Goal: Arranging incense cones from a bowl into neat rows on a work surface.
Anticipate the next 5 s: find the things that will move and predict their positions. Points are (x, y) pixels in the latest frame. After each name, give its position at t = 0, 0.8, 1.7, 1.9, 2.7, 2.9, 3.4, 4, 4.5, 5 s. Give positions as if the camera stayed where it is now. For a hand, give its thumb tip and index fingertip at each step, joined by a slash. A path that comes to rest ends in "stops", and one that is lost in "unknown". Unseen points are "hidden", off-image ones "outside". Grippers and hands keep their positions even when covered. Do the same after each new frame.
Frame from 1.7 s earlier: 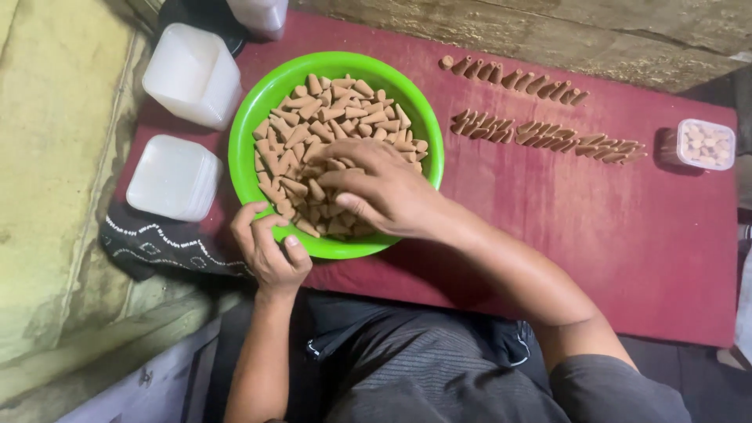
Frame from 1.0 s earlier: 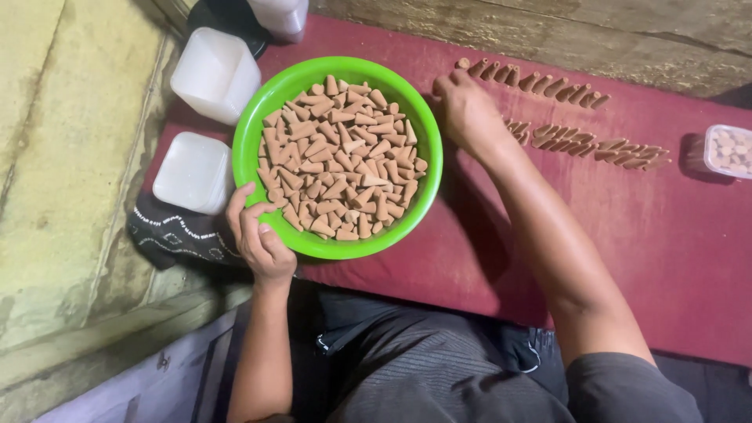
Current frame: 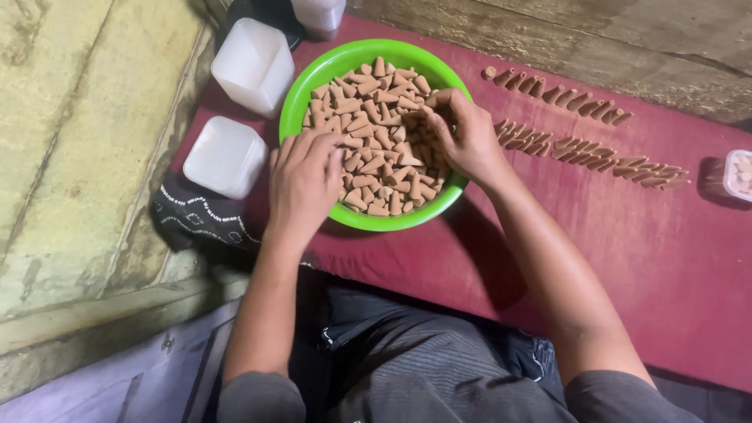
tan incense cone: hidden hidden (378, 58) (380, 62) (382, 57) (384, 59) (387, 62) (402, 83) (376, 59) (369, 49)
left hand: (336, 153)/(342, 142) (370, 105)/(374, 101) (374, 50)/(374, 49) (375, 53)/(377, 51) (381, 60)/(383, 57) (384, 61)/(384, 59) (384, 65)/(386, 62) (398, 80)/(405, 74) (374, 67)/(373, 62) (371, 56)/(366, 54)
right hand: (427, 114)/(426, 102) (440, 112)/(429, 109) (417, 87)/(394, 63) (408, 83)/(405, 69) (422, 74)/(407, 63) (423, 81)/(395, 65) (412, 82)/(414, 76) (413, 79)/(414, 67) (428, 109)/(426, 105) (415, 93)/(402, 78)

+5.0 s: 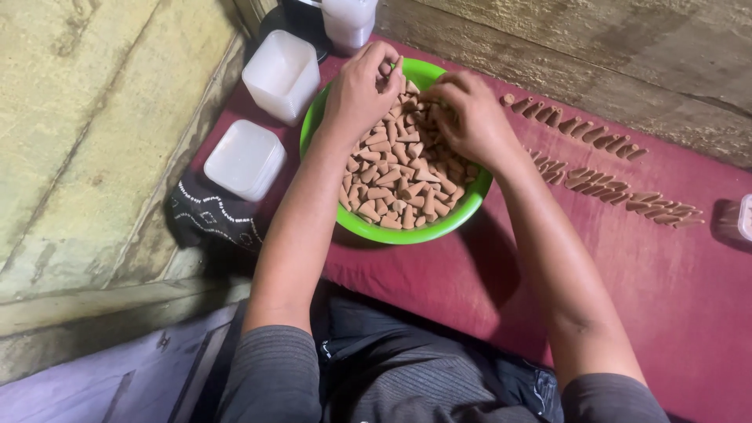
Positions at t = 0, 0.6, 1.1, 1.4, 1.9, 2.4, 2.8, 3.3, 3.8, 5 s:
tan incense cone: (398, 67) (393, 64) (410, 89) (414, 95) (416, 97) (427, 222) (506, 242) (519, 171) (510, 170) (508, 170)
tan incense cone: hidden hidden (431, 93) (424, 97) (429, 92) (472, 227) (530, 240) (538, 186) (522, 175) (519, 173)
left hand: (399, 74)/(395, 71) (393, 66)/(387, 67) (404, 87)/(412, 86) (408, 92)/(416, 90) (414, 87)/(414, 86) (421, 218)/(422, 212) (503, 246)/(512, 240) (517, 173)/(520, 165) (506, 174)/(509, 164) (506, 176)/(507, 165)
right hand: (439, 112)/(427, 97) (410, 140)/(396, 132) (436, 92)/(432, 91) (430, 97)/(427, 96) (433, 94)/(433, 95) (470, 233)/(470, 227) (537, 244)/(537, 231) (540, 196)/(544, 186) (531, 177)/(534, 175) (526, 179)/(531, 170)

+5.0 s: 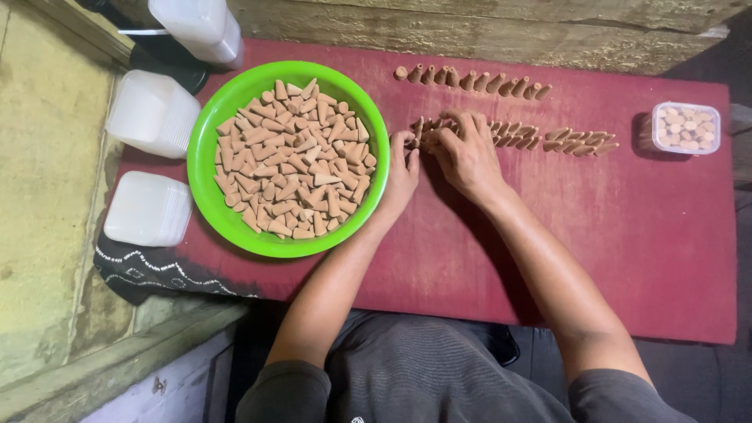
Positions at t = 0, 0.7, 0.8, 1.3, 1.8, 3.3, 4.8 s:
left hand: (416, 150)/(413, 139) (413, 148)/(413, 138) (413, 149)/(413, 139) (416, 155)/(413, 138) (367, 257)/(362, 224) (226, 254)/(214, 237) (227, 246)/(231, 233)
right hand: (435, 148)/(435, 139) (431, 144)/(440, 138) (428, 144)/(439, 138) (432, 151)/(441, 139) (416, 199)/(416, 195) (242, 210)/(236, 191) (251, 247)/(226, 192)

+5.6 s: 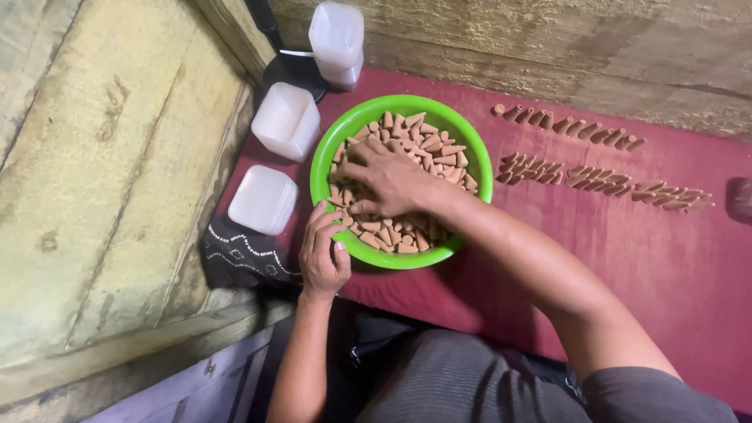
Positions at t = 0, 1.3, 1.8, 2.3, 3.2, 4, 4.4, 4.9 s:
tan incense cone: hidden (371, 194) (384, 199) (389, 199) (371, 204) (498, 250) (503, 240) (527, 203)
tan incense cone: hidden hidden (398, 199) (399, 200) (416, 206) (545, 265) (544, 266) (555, 226)
left hand: (340, 240)/(345, 227) (377, 199)/(374, 191) (380, 198)/(384, 188) (380, 195)/(388, 186) (370, 204)/(371, 195) (508, 253)/(510, 247) (510, 242)/(515, 237) (538, 205)/(540, 201)
right hand: (350, 215)/(337, 174) (429, 179)/(424, 163) (396, 199)/(397, 190) (396, 193)/(392, 186) (420, 205)/(424, 197) (549, 274)/(549, 263) (547, 270)/(547, 267) (559, 231)/(559, 225)

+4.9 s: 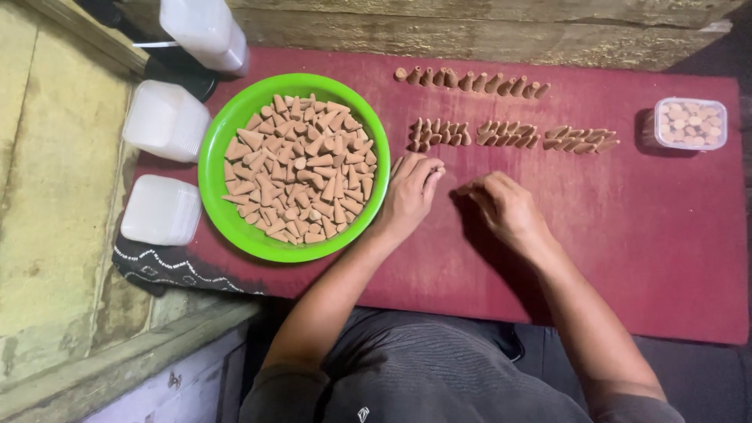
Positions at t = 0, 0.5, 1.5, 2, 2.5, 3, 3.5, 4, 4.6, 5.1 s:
tan incense cone: (439, 170) (440, 149) (438, 149) (435, 150) (435, 150) (435, 150) (435, 150) hidden hidden hidden
tan incense cone: (465, 190) (451, 150) (449, 151) (446, 149) (446, 149) (446, 149) (446, 149) hidden hidden hidden
left hand: (440, 173)/(442, 168) (440, 152)/(439, 145) (437, 154)/(438, 147) (394, 236)/(398, 234) (316, 275)/(335, 276) (243, 237)/(253, 211) (238, 212)/(244, 197) (277, 137)/(277, 128) (288, 154)/(294, 145) (274, 132)/(281, 109)
right hand: (466, 196)/(465, 190) (457, 153)/(462, 149) (457, 154)/(459, 144) (461, 220)/(465, 222) (424, 234)/(421, 225) (276, 186)/(283, 144) (313, 204)/(293, 199) (347, 110)/(351, 109) (314, 107)/(314, 102) (309, 109)/(306, 96)

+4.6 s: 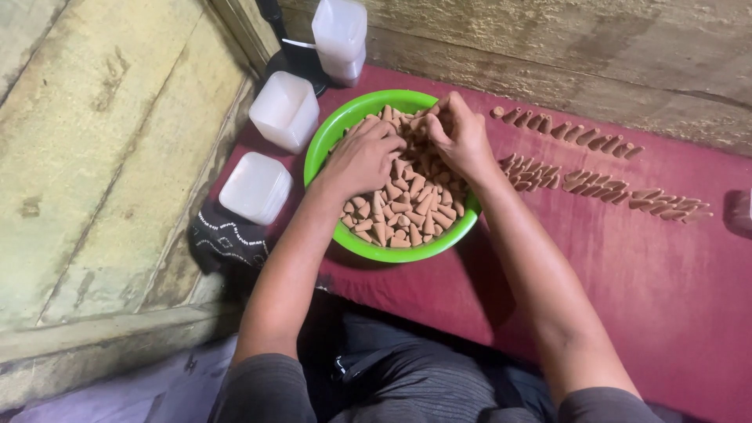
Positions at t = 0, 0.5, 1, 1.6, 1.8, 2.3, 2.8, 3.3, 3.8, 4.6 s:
tan incense cone: (428, 115) (419, 115) (411, 130) (404, 133) (408, 125) (412, 123) (422, 110) (409, 127) (410, 128) (453, 92)
left hand: (391, 158)/(397, 152) (387, 135)/(400, 116) (382, 128)/(392, 111) (386, 126)/(394, 108) (395, 132)/(398, 113) (394, 128)/(400, 109) (396, 162)/(406, 154) (393, 132)/(394, 118) (400, 133)/(401, 123) (406, 161)/(429, 154)
right hand: (426, 121)/(428, 117) (422, 121)/(424, 109) (410, 155)/(406, 135) (406, 143)/(409, 133) (413, 134)/(415, 117) (416, 128)/(414, 113) (428, 117)/(430, 103) (419, 128)/(415, 111) (415, 129)/(412, 116) (460, 97)/(465, 84)

